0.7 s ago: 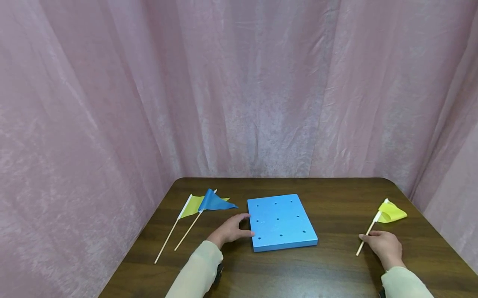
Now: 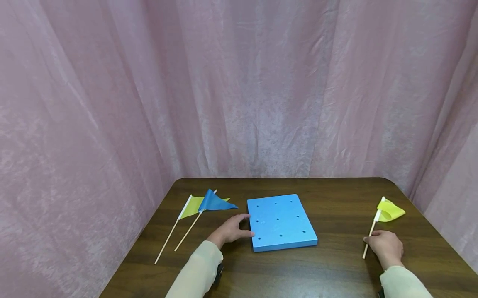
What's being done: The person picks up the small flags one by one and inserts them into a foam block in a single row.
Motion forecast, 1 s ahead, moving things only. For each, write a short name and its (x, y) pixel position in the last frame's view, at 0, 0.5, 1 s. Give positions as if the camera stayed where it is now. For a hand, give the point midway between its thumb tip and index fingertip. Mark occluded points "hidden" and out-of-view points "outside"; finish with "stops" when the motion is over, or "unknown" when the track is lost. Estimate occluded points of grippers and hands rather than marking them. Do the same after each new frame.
yellow pennant flag on a stick: (377, 216) (378, 216) (367, 211)

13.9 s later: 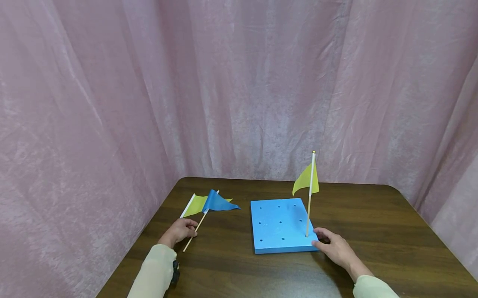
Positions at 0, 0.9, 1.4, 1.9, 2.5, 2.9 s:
blue pennant flag on a stick: (207, 209) (209, 209) (213, 197) (219, 185) (228, 177) (236, 178)
left hand: (195, 230) (195, 229) (199, 219) (209, 209) (219, 202) (226, 201)

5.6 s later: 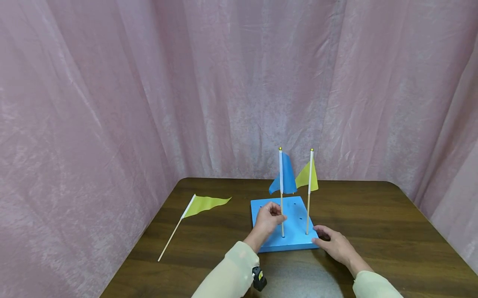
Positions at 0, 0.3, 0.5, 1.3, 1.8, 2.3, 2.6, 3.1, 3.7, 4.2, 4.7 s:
left hand: (282, 213) (282, 216) (282, 218) (283, 220) (283, 220) (281, 219) (275, 216) (253, 206) (224, 204) (199, 209) (182, 217)

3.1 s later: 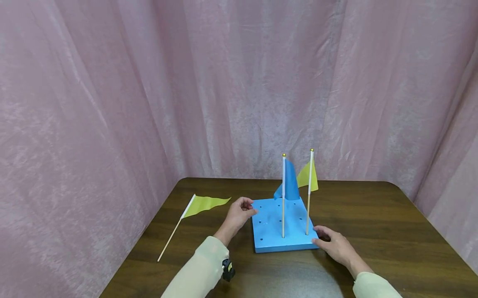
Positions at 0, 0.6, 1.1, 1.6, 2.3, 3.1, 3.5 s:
left hand: (253, 207) (223, 204) (199, 209) (181, 217) (173, 226) (176, 228) (175, 231)

